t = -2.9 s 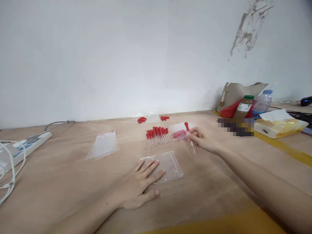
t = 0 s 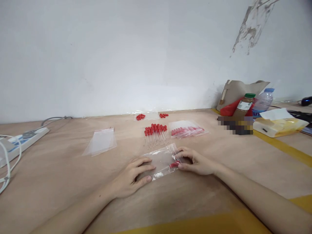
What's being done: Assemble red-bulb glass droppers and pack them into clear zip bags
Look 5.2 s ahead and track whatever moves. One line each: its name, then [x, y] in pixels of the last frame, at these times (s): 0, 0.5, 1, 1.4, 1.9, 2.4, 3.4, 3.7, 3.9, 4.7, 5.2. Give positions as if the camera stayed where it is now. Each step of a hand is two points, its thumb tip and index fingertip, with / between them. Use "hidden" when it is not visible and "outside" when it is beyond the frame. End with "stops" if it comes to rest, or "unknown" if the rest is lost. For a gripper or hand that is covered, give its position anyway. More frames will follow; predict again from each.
red-bulb glass dropper: hidden hidden [170, 128] [189, 144] [171, 160] [163, 164] [161, 168] stops
red-bulb glass dropper: hidden hidden hidden [168, 134] [168, 134] [168, 134] [183, 137] [188, 138] [192, 139] [173, 157] [164, 162]
left hand: [150, 178]/[156, 167] [142, 175]/[155, 168] [140, 178]/[154, 164] [147, 176]/[155, 165] [148, 177]/[155, 162] [149, 177]/[156, 161] [149, 179]/[156, 169] [148, 178]/[157, 169] [148, 177]/[157, 169] [148, 177]/[157, 169] [149, 176]/[155, 161]
right hand: [181, 166]/[174, 162] [169, 130]/[168, 128] [168, 124]/[166, 122] [191, 139]/[195, 131] [180, 156]/[181, 153] [173, 160]/[172, 160] unknown

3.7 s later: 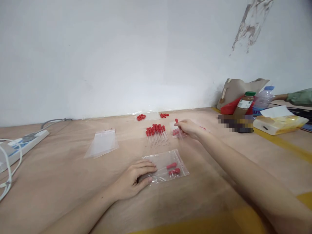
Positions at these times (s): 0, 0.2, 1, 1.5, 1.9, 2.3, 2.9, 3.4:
red-bulb glass dropper: [191, 138] [195, 139] [176, 157] [167, 162] [166, 166] stops
red-bulb glass dropper: hidden hidden hidden hidden hidden [169, 134] [173, 129] [188, 144]
left hand: [152, 179]/[160, 170] [152, 178]/[160, 170] [152, 178]/[160, 170] [152, 177]/[158, 161] [153, 178]/[160, 166] stops

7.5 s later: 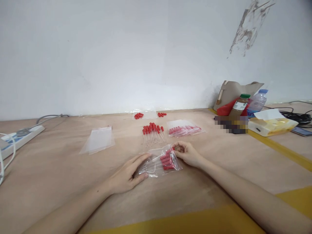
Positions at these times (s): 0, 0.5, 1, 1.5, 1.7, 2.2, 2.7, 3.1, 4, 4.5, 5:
clear zip bag: [160, 161] [160, 164] [162, 165] [178, 126] [175, 129] stops
clear zip bag: [98, 140] [98, 140] [98, 140] [97, 141] [98, 140] [100, 140] [150, 166] [154, 164] [158, 162] stops
red-bulb glass dropper: hidden hidden hidden hidden hidden hidden hidden hidden [184, 145] [170, 157] [169, 160]
left hand: [146, 174]/[152, 155] [147, 175]/[153, 157] [147, 174]/[155, 161] [112, 144]/[109, 137] [106, 144]/[102, 140] [109, 141]/[109, 144] [139, 188]/[147, 164] [146, 181]/[154, 164] [147, 177]/[155, 165] [148, 176]/[155, 159] [148, 176]/[156, 160]
right hand: [171, 153]/[172, 150] [171, 151]/[174, 147] [172, 152]/[174, 155] [185, 121]/[186, 121] [175, 127]/[178, 128] [177, 131]/[178, 130] [162, 129]/[164, 128] [157, 127]/[159, 127] [187, 138]/[190, 133] [181, 153]/[180, 151] [178, 162]/[178, 158]

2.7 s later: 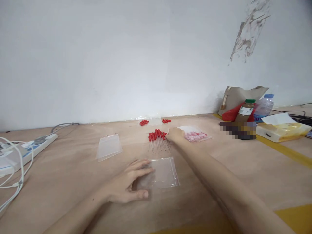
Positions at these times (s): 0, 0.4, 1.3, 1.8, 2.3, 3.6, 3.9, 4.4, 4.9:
clear zip bag: [158, 174] [161, 171] [165, 170] [166, 168] [166, 168] [166, 172] [166, 171] stops
red-bulb glass dropper: hidden hidden [191, 151] [177, 164] [176, 167] [166, 173] stops
red-bulb glass dropper: hidden hidden hidden hidden hidden [166, 140] [175, 124] [193, 148] [175, 162]
left hand: [148, 195]/[155, 171] [154, 189]/[161, 172] [155, 184]/[162, 172] [156, 183]/[162, 166] [156, 184]/[163, 167] [151, 181]/[153, 177] [152, 181]/[157, 171] [154, 179]/[159, 170] [154, 179]/[158, 166]
right hand: [167, 135]/[169, 135] [163, 134]/[164, 133] [193, 145]/[196, 140] [188, 160]/[187, 158] [185, 169]/[185, 165] [164, 136]/[166, 133] [175, 121]/[174, 121] [195, 140]/[198, 139] [182, 162]/[182, 158]

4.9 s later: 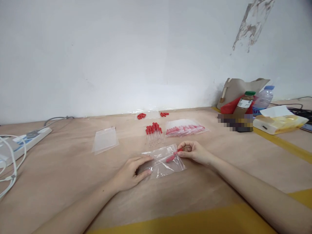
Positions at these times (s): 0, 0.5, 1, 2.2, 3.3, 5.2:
red-bulb glass dropper: [172, 154] [164, 162] [163, 163] [163, 163] hidden hidden
red-bulb glass dropper: hidden hidden hidden [191, 143] [164, 159] [161, 160]
right hand: [179, 154]/[179, 150] [180, 158]/[177, 156] [173, 136]/[173, 137] [198, 129]/[200, 133] [176, 154]/[174, 155] [161, 129]/[160, 128]

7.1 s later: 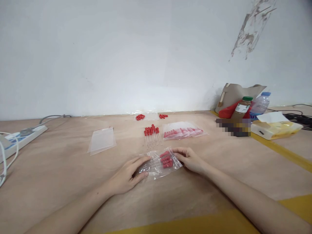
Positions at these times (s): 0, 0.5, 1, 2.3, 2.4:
red-bulb glass dropper: hidden hidden [166, 128] [182, 149] [181, 149]
left hand: [147, 173]/[153, 158] [146, 173]/[153, 167] [145, 174]/[153, 164] stops
right hand: [172, 154]/[167, 155] [163, 134]/[162, 134] [165, 126]/[164, 121] [181, 147]/[188, 142] [181, 146]/[188, 143]

